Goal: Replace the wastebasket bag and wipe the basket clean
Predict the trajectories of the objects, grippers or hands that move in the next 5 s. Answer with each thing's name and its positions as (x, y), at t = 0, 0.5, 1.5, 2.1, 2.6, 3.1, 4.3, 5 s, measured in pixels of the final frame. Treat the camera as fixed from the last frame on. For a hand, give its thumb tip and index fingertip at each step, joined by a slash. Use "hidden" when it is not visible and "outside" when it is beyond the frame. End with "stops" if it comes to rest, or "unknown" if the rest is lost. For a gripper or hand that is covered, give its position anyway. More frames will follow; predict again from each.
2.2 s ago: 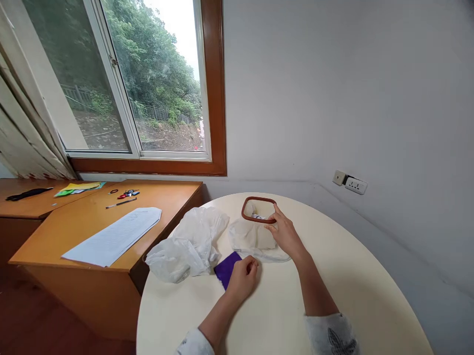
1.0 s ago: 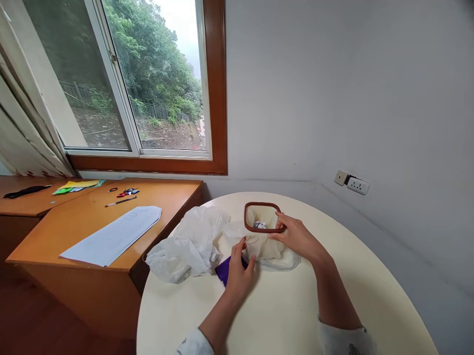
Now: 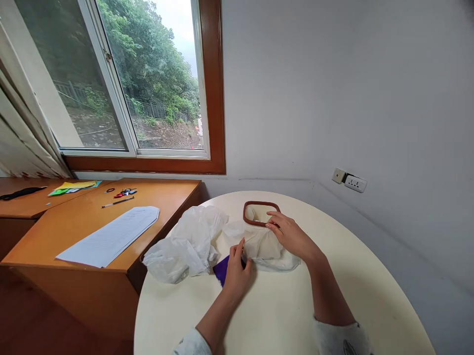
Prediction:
brown wastebasket rim ring: (262, 214) (262, 211) (259, 210) (261, 209) (262, 208) (262, 208) (268, 197) (319, 191)
right hand: (270, 223)/(267, 232) (271, 218)/(269, 224) (269, 216)/(267, 220) (272, 214)/(270, 219) (272, 212)/(270, 217) (272, 212)/(269, 216) (279, 208)/(275, 211) (329, 200)/(324, 200)

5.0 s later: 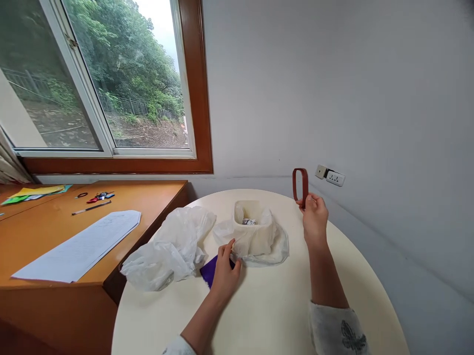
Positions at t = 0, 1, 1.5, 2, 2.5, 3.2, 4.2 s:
brown wastebasket rim ring: (300, 187) (306, 224) stops
right hand: (309, 196)/(305, 196) (301, 234)/(297, 229) (297, 234)/(293, 226) (282, 242)/(278, 235) (275, 247)/(276, 237) (278, 247)/(277, 239) (280, 247)/(277, 239)

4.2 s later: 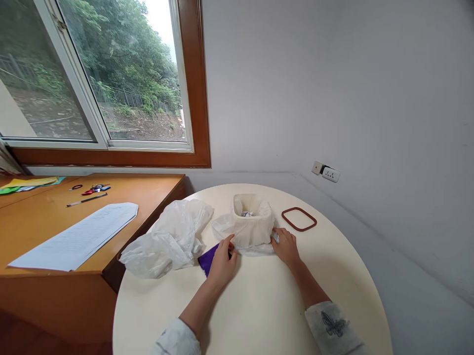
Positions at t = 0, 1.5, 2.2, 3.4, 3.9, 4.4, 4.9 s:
brown wastebasket rim ring: (299, 219) (300, 228) (310, 240) stops
small cream wastebasket: (250, 220) (250, 220) (250, 220) (247, 227) (251, 244) (261, 273) (259, 290)
white bin bag with trash: (249, 228) (246, 230) (245, 230) (247, 233) (250, 251) (259, 277) (259, 286)
left hand: (234, 251)/(235, 235) (226, 250)/(233, 247) (225, 250)/(230, 246) (235, 253)/(231, 233) (231, 276)/(231, 253) (232, 320)/(235, 283) (219, 353)/(231, 297)
right hand: (275, 238)/(272, 230) (297, 239)/(296, 232) (271, 239)/(273, 230) (256, 247)/(256, 239) (262, 269)/(260, 262) (276, 304)/(276, 302) (293, 317)/(282, 301)

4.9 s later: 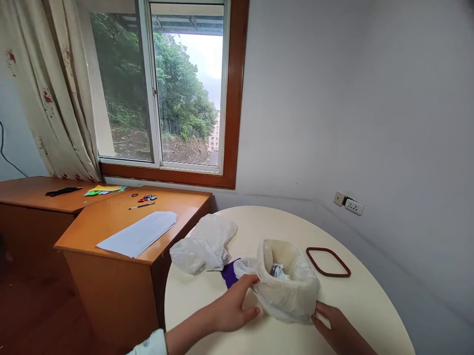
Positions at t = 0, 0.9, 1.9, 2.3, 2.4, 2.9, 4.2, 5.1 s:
small cream wastebasket: (284, 278) (295, 303) stops
white bin bag with trash: (283, 283) (286, 274) (286, 245) (286, 241) (286, 240) (290, 236) (293, 244) (284, 243)
left hand: (255, 315)/(263, 282) (220, 255)/(217, 261) (221, 219)/(224, 214) (227, 207)/(226, 196) (228, 205)/(227, 196) (233, 197)/(225, 199) (268, 209)/(258, 211) (272, 200)/(268, 190)
right hand: (311, 316)/(301, 306) (356, 271)/(360, 281) (357, 237)/(356, 236) unknown

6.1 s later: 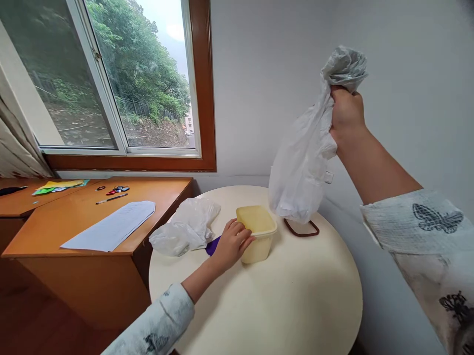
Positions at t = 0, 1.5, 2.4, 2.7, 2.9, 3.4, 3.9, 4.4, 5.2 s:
small cream wastebasket: (256, 233) (250, 213) stops
white bin bag with trash: (305, 163) (263, 249) (256, 251) (254, 258) (254, 266) (253, 272) (242, 277) (237, 274) (257, 272)
right hand: (325, 84)/(328, 81) (252, 187)/(251, 186) (277, 192)/(277, 188) (289, 185)/(290, 176) (261, 243)/(247, 199) (279, 236)/(277, 242) (292, 234)/(291, 237) unknown

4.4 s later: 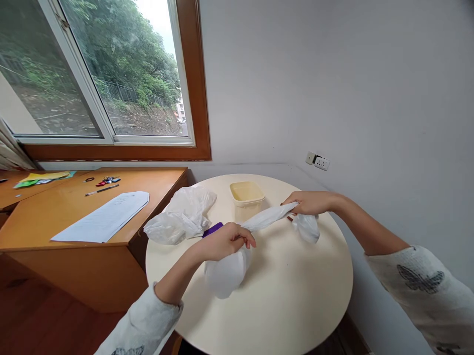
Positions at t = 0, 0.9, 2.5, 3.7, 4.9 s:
white bin bag with trash: (233, 260) (253, 258) (249, 259) (252, 263) (246, 254)
left hand: (243, 241)/(257, 251) (243, 253)/(248, 240) (250, 273)/(238, 238) (248, 272)/(248, 248) (250, 230)/(253, 215)

